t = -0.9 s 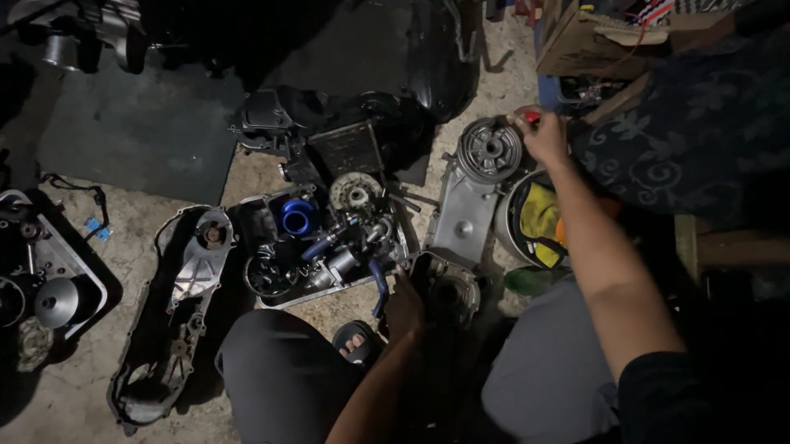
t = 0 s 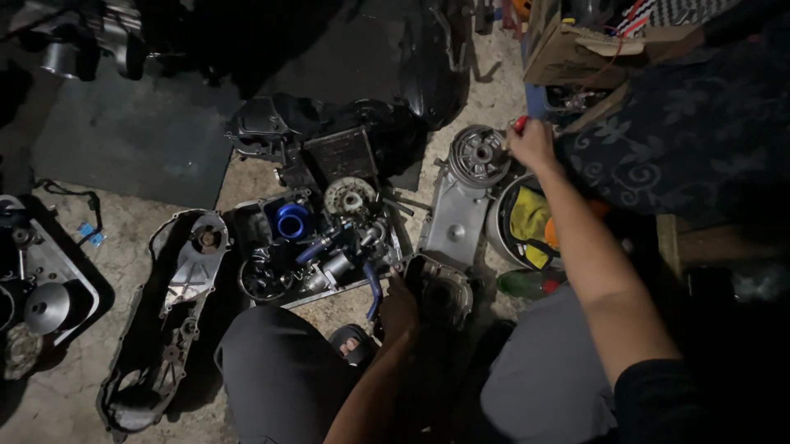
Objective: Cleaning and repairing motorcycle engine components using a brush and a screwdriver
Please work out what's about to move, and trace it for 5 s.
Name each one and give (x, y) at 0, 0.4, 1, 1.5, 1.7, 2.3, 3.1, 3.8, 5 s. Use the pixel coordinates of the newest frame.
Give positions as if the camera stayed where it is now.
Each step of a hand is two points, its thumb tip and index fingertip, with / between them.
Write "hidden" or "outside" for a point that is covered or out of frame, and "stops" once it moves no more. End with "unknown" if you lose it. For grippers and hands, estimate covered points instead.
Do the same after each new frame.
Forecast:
red-handled brush: (512, 132) (517, 125) (484, 129) (494, 124) (481, 130) (484, 143) (483, 135) (485, 138) (488, 141)
right hand: (509, 127)/(514, 137) (510, 122)/(513, 132) (480, 126)/(484, 132) (491, 117)/(489, 126) (476, 127)/(475, 137) (483, 140)/(490, 150) (479, 136)/(486, 145) (481, 142)/(488, 151) (487, 142)/(494, 148)

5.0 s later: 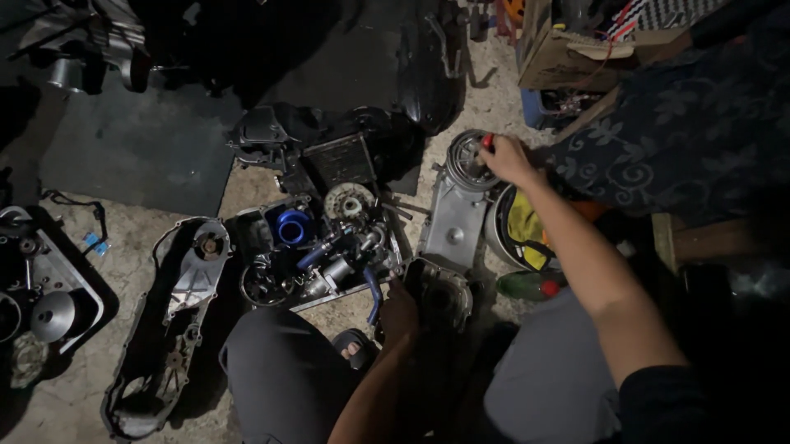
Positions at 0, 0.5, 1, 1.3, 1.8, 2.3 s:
red-handled brush: (483, 148) (512, 131) (517, 143) (501, 136) (483, 133) (482, 140)
left hand: (397, 296)/(390, 279) (398, 297)/(390, 280) (395, 294)/(388, 277) (396, 298)/(390, 282) (399, 298)/(396, 294) (397, 297)/(390, 283)
right hand: (481, 149)/(489, 155) (508, 133)/(516, 143) (508, 144)/(513, 152) (496, 131)/(497, 133) (478, 128)/(483, 139) (475, 136)/(480, 145)

